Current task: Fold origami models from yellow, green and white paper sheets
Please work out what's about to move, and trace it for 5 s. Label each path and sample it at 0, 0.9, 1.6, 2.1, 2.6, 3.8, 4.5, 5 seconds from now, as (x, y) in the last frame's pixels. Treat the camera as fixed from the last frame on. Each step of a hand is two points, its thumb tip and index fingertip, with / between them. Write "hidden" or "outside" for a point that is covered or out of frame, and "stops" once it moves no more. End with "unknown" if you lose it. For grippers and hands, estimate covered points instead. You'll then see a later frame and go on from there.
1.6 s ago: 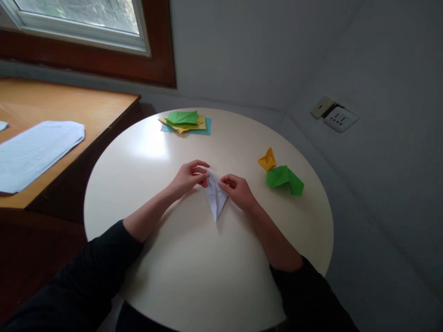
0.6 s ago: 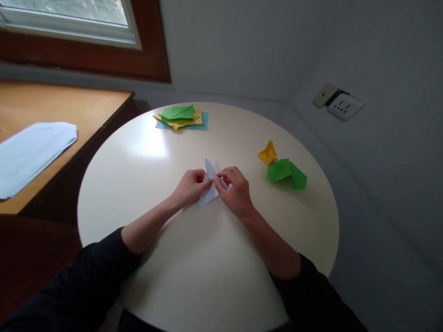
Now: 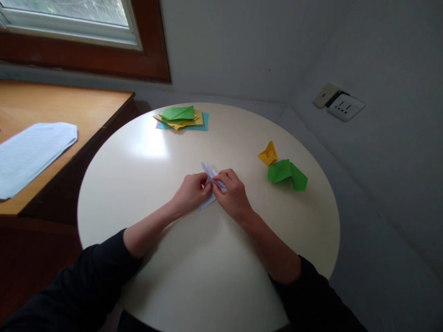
white origami paper: (211, 183) (215, 181) (222, 177) (219, 177) (219, 178) (219, 175) (218, 175) (215, 177)
left hand: (210, 184)/(203, 191) (215, 184)/(211, 190) (210, 179)/(210, 181) (208, 184)/(207, 187) (206, 181)/(209, 182) (211, 188)/(220, 185) (210, 191)/(216, 188) unknown
right hand: (217, 183)/(211, 184) (220, 181)/(216, 180) (226, 172)/(229, 176) (224, 175)/(226, 176) (225, 178)/(226, 179) (224, 179)/(221, 177) (224, 180)/(217, 178) (224, 182)/(215, 179)

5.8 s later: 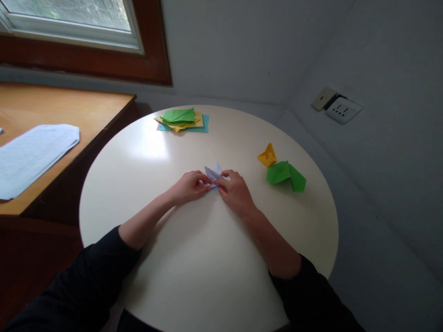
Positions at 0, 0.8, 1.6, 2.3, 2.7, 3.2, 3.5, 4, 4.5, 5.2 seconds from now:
white origami paper: (214, 177) (213, 177) (214, 176) (215, 175) (214, 179) (207, 181) (211, 186) (207, 189) (208, 185) (210, 183)
left hand: (211, 187)/(211, 187) (209, 192)/(210, 188) (205, 184)/(206, 183) (202, 180)/(206, 181) (201, 179)/(206, 181) (201, 176)/(204, 176) (201, 180)/(207, 175) (202, 181)/(211, 182) (211, 194)/(213, 178) (206, 185)/(211, 179)

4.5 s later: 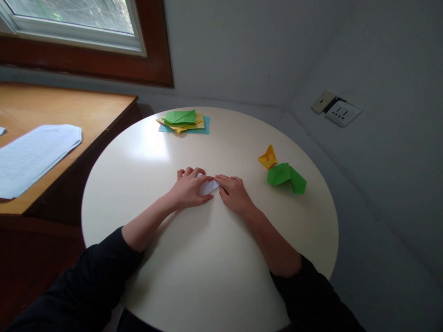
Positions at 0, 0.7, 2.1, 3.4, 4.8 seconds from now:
white origami paper: (209, 186) (211, 185) (211, 185) (211, 184) (221, 181)
left hand: (212, 195)/(214, 180) (207, 187)/(212, 180) (203, 178)/(207, 179) (203, 177)/(208, 178) (214, 178)/(215, 182)
right hand: (222, 188)/(211, 180) (218, 189)/(210, 180) (220, 183)/(218, 186) (221, 180)/(219, 180) (231, 173)/(237, 162)

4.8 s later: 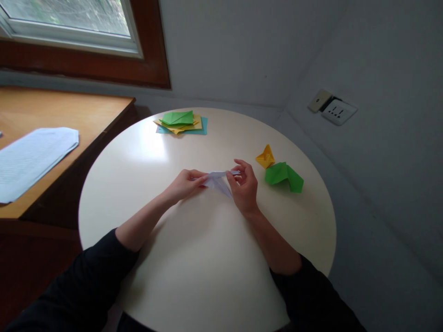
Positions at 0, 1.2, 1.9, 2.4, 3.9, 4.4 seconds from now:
white origami paper: (218, 181) (217, 187) (218, 184) (219, 182) (213, 188) (213, 190)
left hand: (211, 178)/(213, 182) (212, 188)/(214, 192) (211, 175)/(208, 182) (207, 175)/(206, 178) (211, 184)/(209, 185) (213, 185)/(211, 186)
right hand: (228, 172)/(234, 161) (221, 175)/(225, 167) (225, 174)/(227, 176) (229, 173)/(229, 170) (219, 182)/(219, 186) (219, 184)/(218, 187)

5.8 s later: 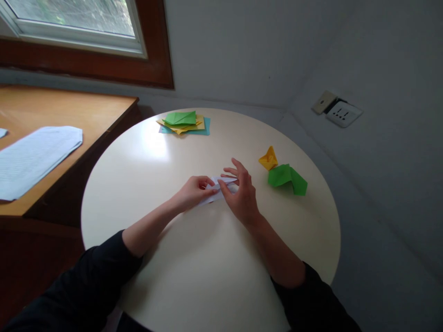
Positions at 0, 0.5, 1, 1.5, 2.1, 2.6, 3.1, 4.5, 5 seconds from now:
white origami paper: (217, 188) (217, 187) (214, 186) (214, 184) (209, 174) (217, 180) (224, 183) (220, 173) (217, 190)
left hand: (219, 190)/(215, 190) (218, 185)/(212, 190) (215, 183)/(210, 173) (208, 182)/(211, 169) (205, 179)/(205, 163) (214, 181)/(214, 170) (210, 184)/(215, 172) (215, 184)/(215, 181) (211, 187)/(215, 192)
right hand: (222, 180)/(232, 157) (221, 180)/(228, 158) (219, 184)/(211, 169) (218, 186)/(206, 175) (227, 179)/(226, 179) (226, 177)/(226, 176) (235, 172)/(234, 182) (220, 182)/(214, 175) (217, 189)/(212, 187)

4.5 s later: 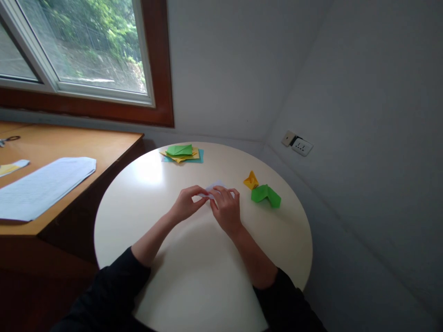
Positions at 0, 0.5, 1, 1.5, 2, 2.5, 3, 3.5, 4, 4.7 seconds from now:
white origami paper: (213, 191) (211, 205) (210, 202) (213, 206) (215, 208) stops
left hand: (210, 199)/(209, 197) (206, 202)/(209, 206) (199, 201)/(207, 200) (204, 200)/(205, 201) (203, 198)/(204, 201) (202, 196)/(203, 197) (201, 199)/(207, 195) (204, 198)/(206, 200) (210, 199)/(211, 197) (210, 198)/(211, 197)
right hand: (213, 198)/(208, 193) (211, 204)/(207, 203) stops

